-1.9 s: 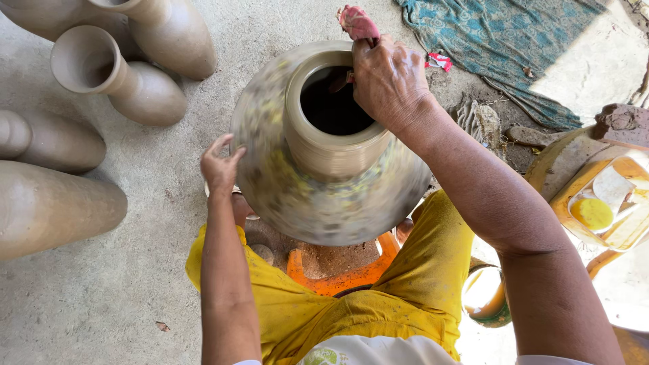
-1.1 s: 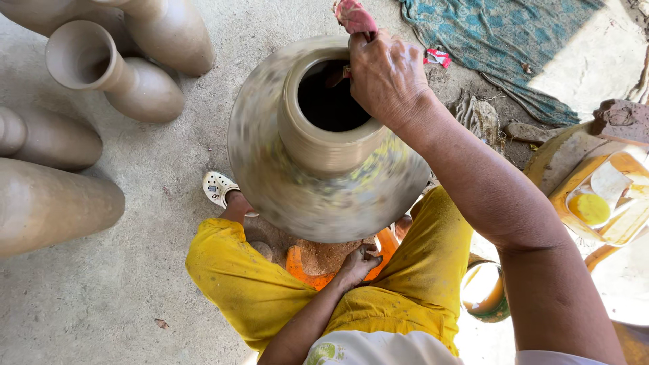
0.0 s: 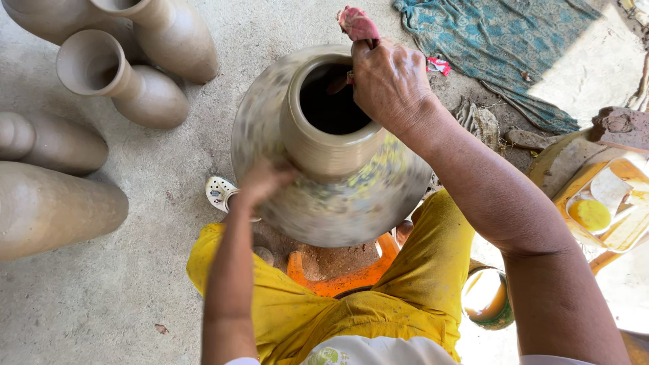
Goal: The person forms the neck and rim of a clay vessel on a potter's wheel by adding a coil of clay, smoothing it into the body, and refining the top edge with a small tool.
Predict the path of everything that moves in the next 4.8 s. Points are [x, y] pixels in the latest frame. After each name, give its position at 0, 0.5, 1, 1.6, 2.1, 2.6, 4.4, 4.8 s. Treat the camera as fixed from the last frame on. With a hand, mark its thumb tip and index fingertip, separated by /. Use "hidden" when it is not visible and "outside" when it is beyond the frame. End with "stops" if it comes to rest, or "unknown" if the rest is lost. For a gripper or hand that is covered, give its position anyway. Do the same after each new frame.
tall wet clay vessel: [335, 118] [334, 120] [334, 118] [337, 117] [336, 116] [338, 114] [322, 93] [322, 93]
wet pink cloth: [358, 26] [357, 32] [358, 25] [361, 18] [355, 20] [358, 17] [460, 66] outside
left hand: [295, 180]/[289, 172] [349, 250]/[347, 244] [370, 268]/[364, 258] [369, 268]/[361, 256] [370, 267]/[362, 254] [370, 267]/[363, 254] [359, 264]/[354, 250] [350, 267]/[345, 252]
right hand: [359, 72]/[371, 55] [359, 70]/[369, 54] [363, 67]/[370, 52] [349, 77]/[368, 49] [369, 61]/[377, 58] [376, 64]/[376, 55] [537, 130]/[553, 113] [618, 255]/[624, 240]

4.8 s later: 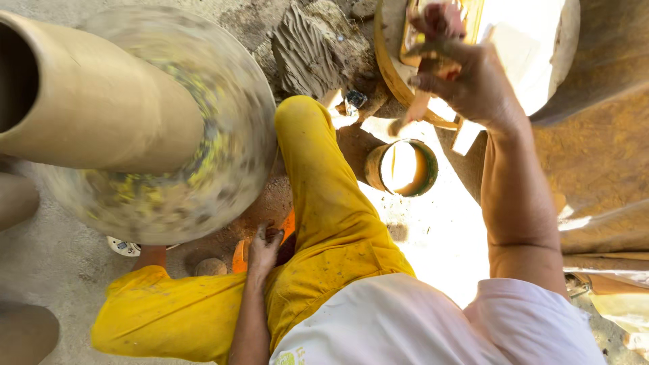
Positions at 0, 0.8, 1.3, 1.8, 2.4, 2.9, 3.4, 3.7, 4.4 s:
wet pink cloth: [438, 35] [389, 164] [389, 175] [377, 163] [377, 163] hidden hidden hidden hidden
flat orange scraper tool: hidden hidden hidden [430, 164] [440, 157] [140, 38] [157, 53] [153, 56] [154, 61]
left hand: [281, 233]/[272, 222] [279, 230]/[270, 219] [283, 237]/[268, 227] [281, 232]/[267, 222] [157, 224]/[163, 220] [288, 220]/[282, 209] [292, 221]/[287, 213] [290, 221]/[284, 213] [76, 215]/[73, 217]
right hand: [415, 82]/[412, 65] [380, 178]/[382, 166] [396, 186]/[396, 169] [413, 173]/[418, 153] [430, 157]/[435, 151] [144, 49]/[128, 34] [156, 62]/[145, 54] [152, 65]/[141, 58] [150, 70]/[138, 62]

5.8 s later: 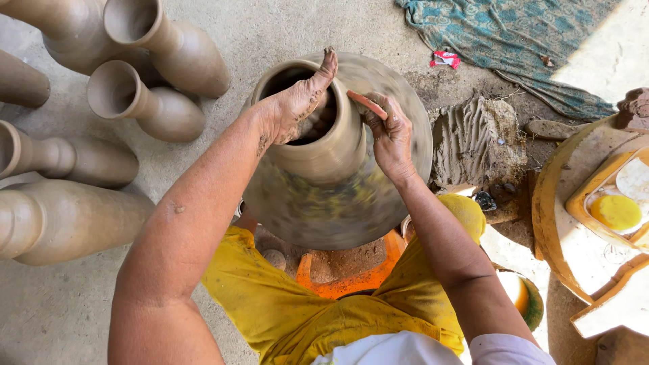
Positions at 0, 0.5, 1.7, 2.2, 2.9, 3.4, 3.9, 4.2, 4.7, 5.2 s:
left hand: [328, 58]/[330, 72] [339, 62]/[338, 80] [338, 61]/[336, 74] [331, 59]/[334, 62] [337, 58]/[335, 67] [336, 57]/[334, 56] [340, 61]/[340, 67] [340, 61]/[344, 62] [345, 73]/[349, 69] [343, 66]/[342, 70]

